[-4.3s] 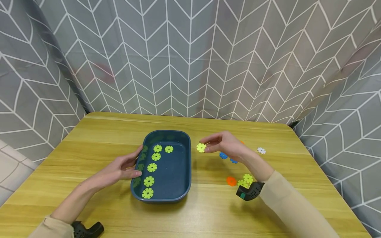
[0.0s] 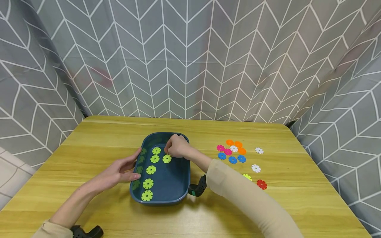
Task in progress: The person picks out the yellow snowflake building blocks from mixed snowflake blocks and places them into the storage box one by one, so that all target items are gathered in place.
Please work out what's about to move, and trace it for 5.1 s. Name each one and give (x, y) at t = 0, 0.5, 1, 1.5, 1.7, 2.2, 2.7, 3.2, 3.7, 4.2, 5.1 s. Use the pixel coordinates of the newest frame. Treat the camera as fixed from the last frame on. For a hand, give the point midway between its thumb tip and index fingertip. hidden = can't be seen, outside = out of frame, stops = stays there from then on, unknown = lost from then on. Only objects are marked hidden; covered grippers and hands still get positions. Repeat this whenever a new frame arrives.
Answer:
yellow snowflake block: hidden hidden hidden hidden hidden (241, 184) (241, 184) (241, 184) (236, 178) (235, 175) (233, 174)
right hand: (165, 152) (165, 153) (166, 150) (175, 147) (180, 148) (204, 153) (227, 164) (235, 173) (233, 173) (233, 174) (232, 176)

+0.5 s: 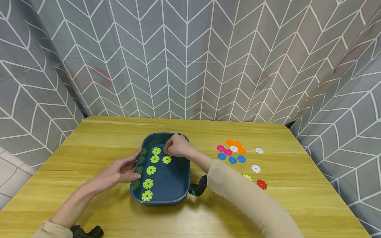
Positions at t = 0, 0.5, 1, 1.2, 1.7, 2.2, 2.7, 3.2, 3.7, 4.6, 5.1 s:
yellow snowflake block: hidden hidden hidden hidden (241, 184) (241, 184) (241, 184) (236, 178) (235, 175) stops
right hand: (165, 153) (166, 150) (175, 147) (180, 148) (204, 154) (227, 164) (235, 174) (233, 173) stops

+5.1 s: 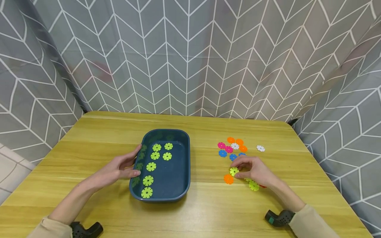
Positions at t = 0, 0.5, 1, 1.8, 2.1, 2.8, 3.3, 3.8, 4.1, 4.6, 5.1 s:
yellow snowflake block: (234, 171) (234, 170) (233, 170) (230, 165) (223, 163) (203, 158) (194, 157) (181, 157) (175, 158) (167, 159) (163, 162)
right hand: (233, 174) (232, 171) (233, 171) (229, 165) (223, 163) (202, 158) (193, 155) (180, 155) (173, 155) (165, 157) (161, 158)

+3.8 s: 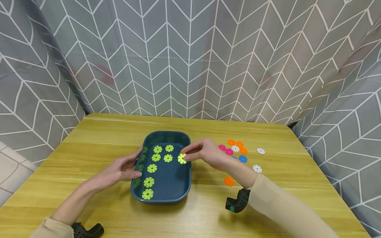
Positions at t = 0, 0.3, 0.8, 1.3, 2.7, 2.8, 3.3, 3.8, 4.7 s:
yellow snowflake block: (182, 159) (176, 159) (168, 161) (164, 163) (168, 166) stops
right hand: (181, 156) (175, 157) (166, 158) (163, 160) (163, 163) (164, 163) (164, 162) (164, 162) (167, 156)

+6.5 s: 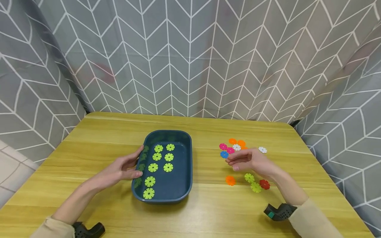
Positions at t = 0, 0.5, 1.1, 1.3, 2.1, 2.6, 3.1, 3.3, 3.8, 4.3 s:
yellow snowflake block: (249, 178) (249, 178) (249, 178) (249, 177) (244, 170) (244, 169) (244, 169) (243, 167) (241, 165) (235, 161)
right hand: (230, 165) (244, 168) (247, 174) (247, 174) (243, 170) (242, 170) (242, 170) (241, 170) (240, 168) (235, 163)

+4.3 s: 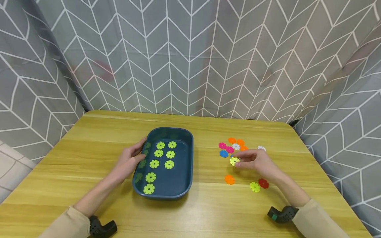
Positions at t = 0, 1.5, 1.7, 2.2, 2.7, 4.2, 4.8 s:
yellow snowflake block: (235, 161) (209, 160) (205, 159) (199, 160) (192, 158) (166, 170) (170, 176)
left hand: (143, 146) (145, 151) (144, 154) (142, 157) stops
right hand: (234, 162) (209, 161) (205, 159) (199, 160) (191, 158) (163, 169) (166, 174)

